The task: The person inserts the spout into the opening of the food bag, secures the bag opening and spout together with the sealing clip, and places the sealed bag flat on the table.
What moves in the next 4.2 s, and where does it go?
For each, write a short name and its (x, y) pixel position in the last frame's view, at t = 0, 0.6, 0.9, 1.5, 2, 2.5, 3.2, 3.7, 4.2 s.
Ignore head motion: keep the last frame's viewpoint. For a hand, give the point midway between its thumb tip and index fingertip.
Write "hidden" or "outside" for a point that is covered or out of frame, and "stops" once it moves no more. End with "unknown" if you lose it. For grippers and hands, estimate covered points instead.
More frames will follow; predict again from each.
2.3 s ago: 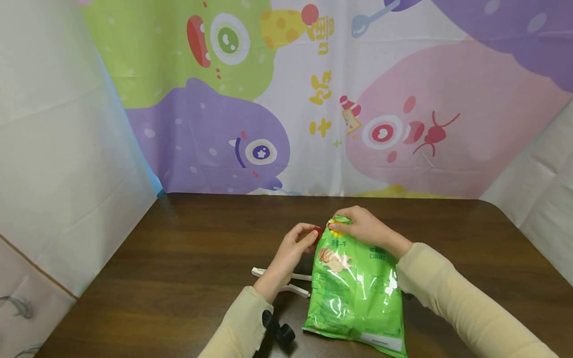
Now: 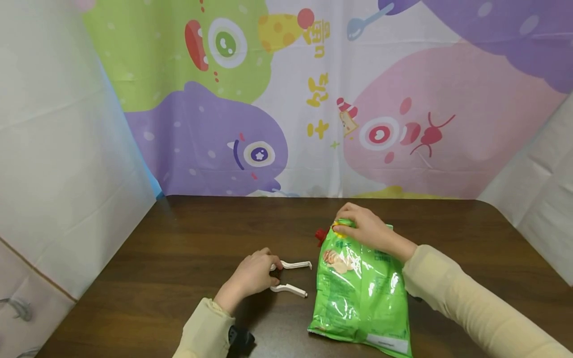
green snack bag: (361, 288) (361, 288) (361, 288) (361, 288) (359, 288) (356, 287) (352, 287) (350, 286) (348, 285)
white sealing clip: (285, 277) (283, 276) (282, 276) (282, 263) (294, 254) (307, 252) (320, 243) (323, 235) (324, 230)
left hand: (278, 272) (274, 277) (267, 281) (270, 267) (281, 260) (296, 257) (310, 248) (310, 241) (307, 238)

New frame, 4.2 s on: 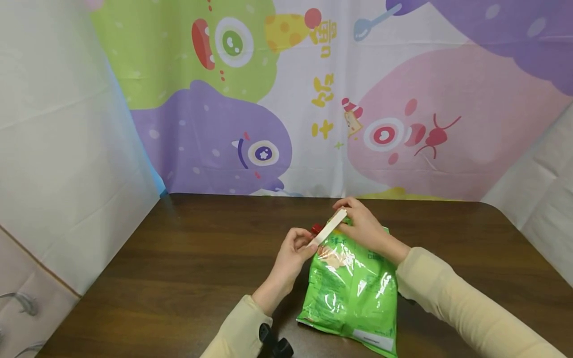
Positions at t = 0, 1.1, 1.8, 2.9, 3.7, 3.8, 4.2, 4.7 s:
green snack bag: (351, 285) (350, 285) (348, 282) (337, 274) (329, 269) (329, 269) (329, 265) (331, 262)
white sealing clip: (328, 230) (326, 229) (327, 229) (312, 224) (304, 222) stops
red spout: (317, 230) (316, 229) (316, 229) (303, 227) (294, 224) stops
left hand: (310, 237) (310, 239) (310, 240) (299, 237) (291, 233) stops
right hand: (328, 221) (326, 208) (329, 211) (335, 214) (353, 232) (353, 235) (354, 234) (356, 232)

